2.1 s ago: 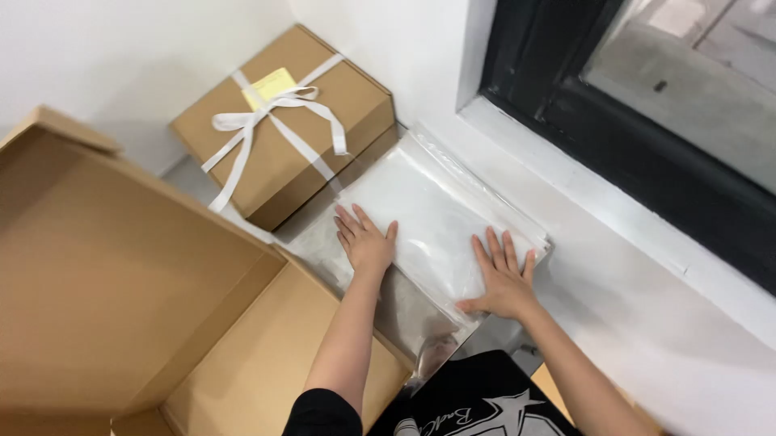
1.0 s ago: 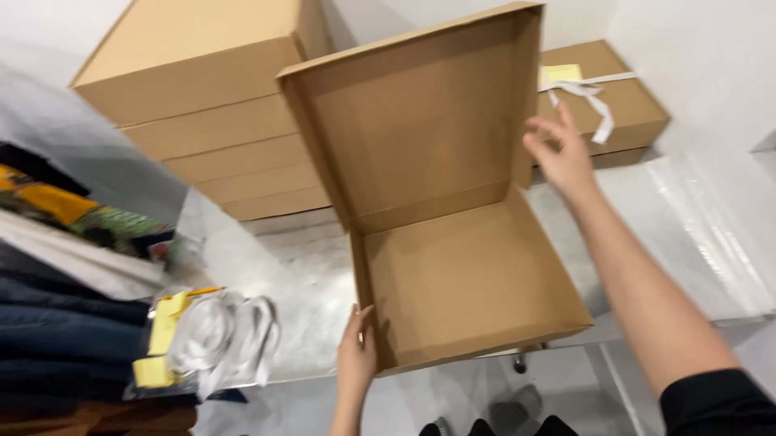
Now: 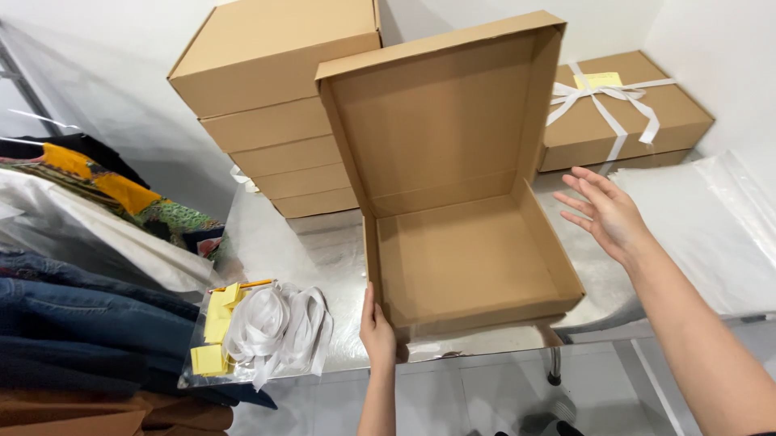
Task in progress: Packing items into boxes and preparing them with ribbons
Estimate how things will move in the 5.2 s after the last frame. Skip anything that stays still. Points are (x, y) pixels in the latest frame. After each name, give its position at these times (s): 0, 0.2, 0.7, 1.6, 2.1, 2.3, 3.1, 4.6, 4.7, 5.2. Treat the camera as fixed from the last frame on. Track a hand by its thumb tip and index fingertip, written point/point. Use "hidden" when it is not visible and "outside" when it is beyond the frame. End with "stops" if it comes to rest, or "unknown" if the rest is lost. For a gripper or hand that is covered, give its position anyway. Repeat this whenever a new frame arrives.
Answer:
plain cardboard mailer box: (449, 206) (442, 198) (451, 210) (462, 239) (462, 246) (463, 245) (477, 254) (492, 190) (494, 192) (507, 204)
left hand: (374, 309)/(370, 286) (371, 294)/(367, 272) (369, 284)/(365, 265) (363, 280)/(354, 267) (396, 296)/(369, 287) (399, 292)/(376, 288) (360, 292)/(378, 294) (397, 221)/(371, 194) (399, 221)/(371, 195) (383, 218)/(361, 193)
right hand: (580, 183)/(572, 173) (591, 179)/(580, 173) (611, 142)/(598, 142) (605, 274)/(600, 263) (551, 252)/(565, 248) (556, 258)/(567, 254) (627, 254)/(594, 261) (592, 187)/(628, 154) (605, 177)/(630, 152) (651, 188)/(635, 181)

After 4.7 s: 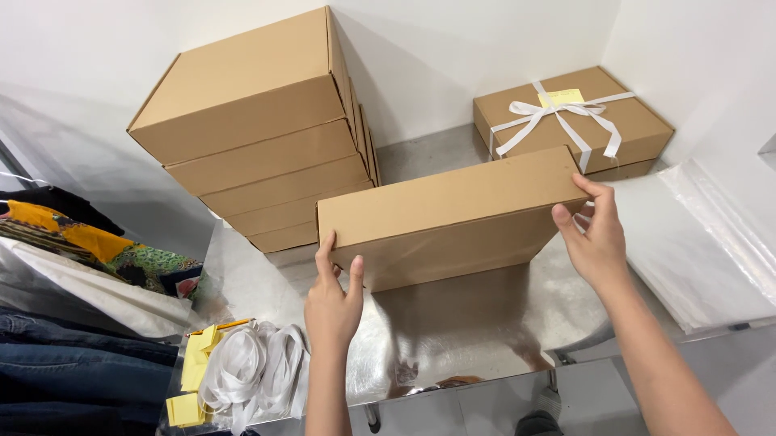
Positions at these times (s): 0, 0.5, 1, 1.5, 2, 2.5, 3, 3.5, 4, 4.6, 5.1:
plain cardboard mailer box: (451, 224) (464, 235) (508, 214) (411, 111) (298, 89) (249, 76) (250, 62) (241, 59) (251, 63) stops
left hand: (358, 261)/(330, 235) (336, 262)/(318, 235) (396, 265)/(390, 244) (302, 271)/(258, 252) (181, 204)/(110, 192) (147, 148)/(77, 140) (228, 151)/(200, 121) (226, 131)/(203, 101) (266, 159)/(243, 133) (364, 222)/(339, 194) (484, 258)/(461, 238)
right hand: (555, 204)/(578, 177) (600, 212)/(588, 203) (683, 231)/(656, 244) (595, 191)/(596, 170) (468, 98)/(464, 105) (361, 93)/(382, 56) (313, 128)/(311, 89) (295, 116)/(287, 78) (317, 150)/(301, 108) (418, 205)/(423, 174) (530, 195)/(530, 203)

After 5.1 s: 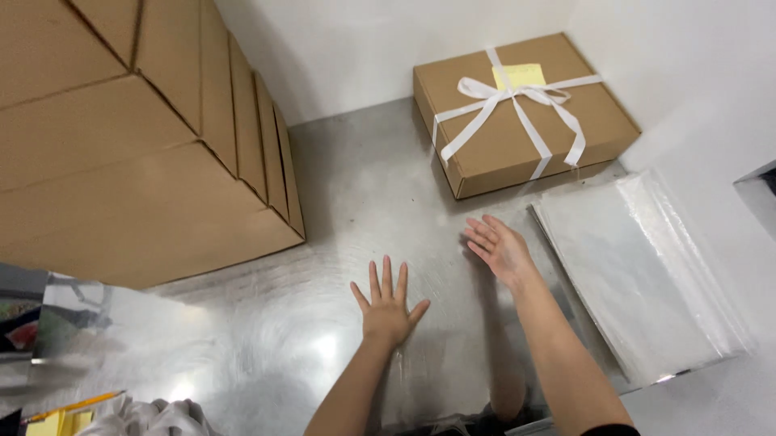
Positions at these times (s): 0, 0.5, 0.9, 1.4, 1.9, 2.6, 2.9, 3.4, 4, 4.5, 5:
cardboard gift box with ribbon: (521, 115) (528, 112) (521, 120) (473, 174) (469, 240) (398, 377) (391, 396) (380, 411) (385, 406) (385, 433) (385, 433)
yellow sticky note: (519, 78) (519, 78) (519, 78) (519, 78) (519, 78) (519, 78) (519, 78) (408, 256) (409, 268) (371, 379) (391, 424)
white ribbon: (510, 93) (510, 93) (500, 104) (450, 166) (428, 241) (360, 412) outside stops
left hand: (431, 298)/(403, 265) (440, 308)/(403, 259) (439, 310)/(402, 261) (384, 357)/(370, 331) (348, 415)/(347, 389) outside outside outside outside outside outside
right hand: (488, 219)/(485, 220) (476, 157)/(479, 192) (458, 178)/(475, 196) (409, 249)/(430, 260) (376, 345)/(410, 342) outside outside (419, 301)/(427, 287) (413, 372)/(420, 373) outside outside

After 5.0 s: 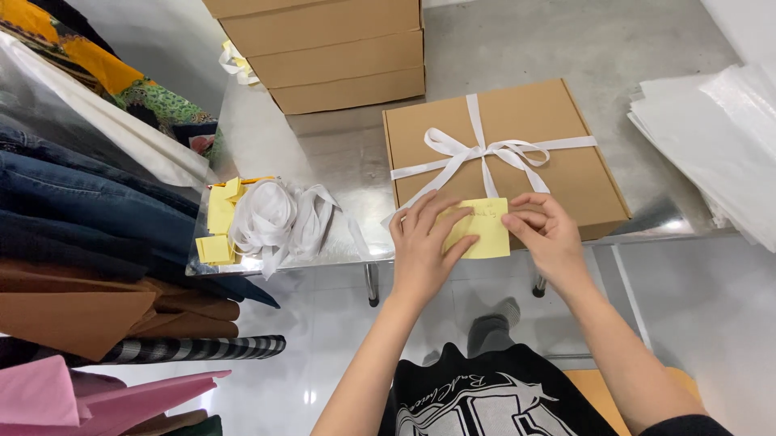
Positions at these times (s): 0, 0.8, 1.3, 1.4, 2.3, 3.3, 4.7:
yellow sticky note: (478, 229) (489, 253) (495, 260) (497, 264) (500, 282) (484, 272) (480, 290)
left hand: (475, 236)/(469, 211) (485, 256)/(471, 232) (506, 259)/(490, 229) (510, 257)/(494, 234) (490, 267)/(492, 242) (480, 277)/(476, 246) (469, 272)/(466, 259)
right hand: (506, 218)/(512, 204) (505, 211)/(514, 205) (509, 221)/(519, 215) (510, 221)/(519, 216) (506, 248)/(504, 238) (500, 268)/(498, 249) (488, 274)/(485, 268)

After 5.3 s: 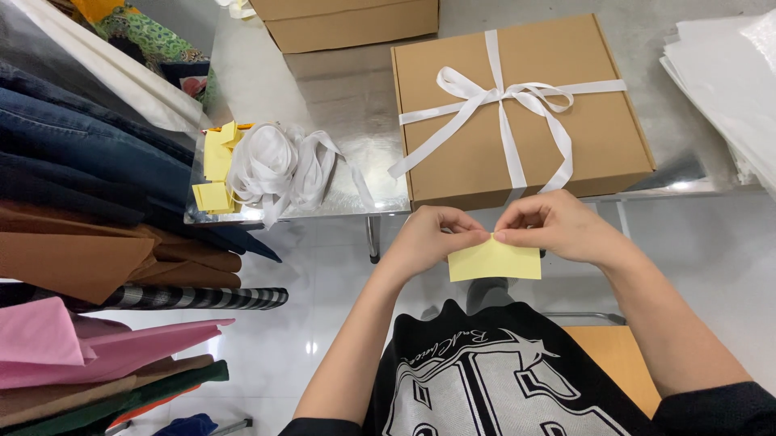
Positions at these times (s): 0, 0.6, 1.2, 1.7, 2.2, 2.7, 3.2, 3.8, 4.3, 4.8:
yellow sticky note: (495, 259) (483, 250) (491, 236) (478, 238) (429, 236) (318, 215) (219, 150) (222, 158) (187, 154) (212, 166)
left hand: (486, 240)/(483, 234) (474, 229)/(474, 225) (467, 214)/(465, 225) (449, 212)/(450, 213) (394, 218)/(395, 220) (288, 228)/(287, 228) (206, 171)/(202, 174) (208, 179)/(209, 179) (175, 178)/(178, 178) (203, 183)/(203, 185)
right hand: (500, 238)/(499, 239) (499, 225)/(496, 226) (519, 214)/(510, 214) (510, 220)/(507, 215) (464, 212)/(462, 212) (325, 179)/(326, 173) (234, 120)/(223, 96) (257, 100)/(255, 95) (263, 101)/(261, 98) (262, 104)/(261, 101)

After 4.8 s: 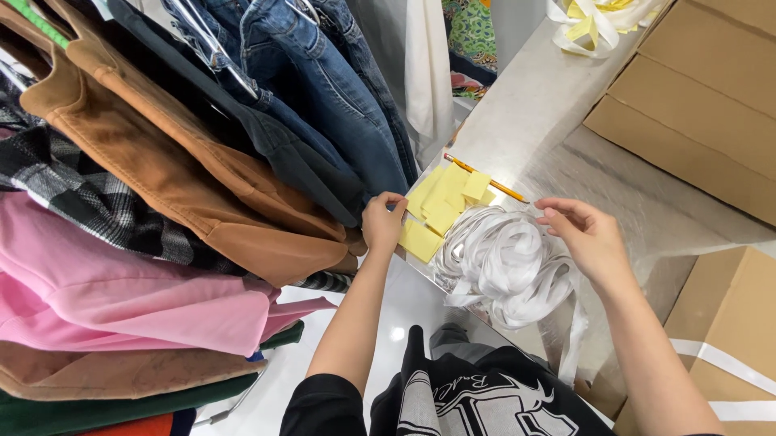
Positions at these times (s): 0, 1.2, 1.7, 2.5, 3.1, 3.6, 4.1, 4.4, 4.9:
white ribbon: (706, 352) outside outside outside outside outside outside outside outside
left hand: (405, 202)/(403, 202) (665, 412)/(656, 378) (658, 426)/(647, 423) outside outside outside outside outside outside
right hand: (545, 212)/(542, 201) outside outside outside outside outside outside outside outside

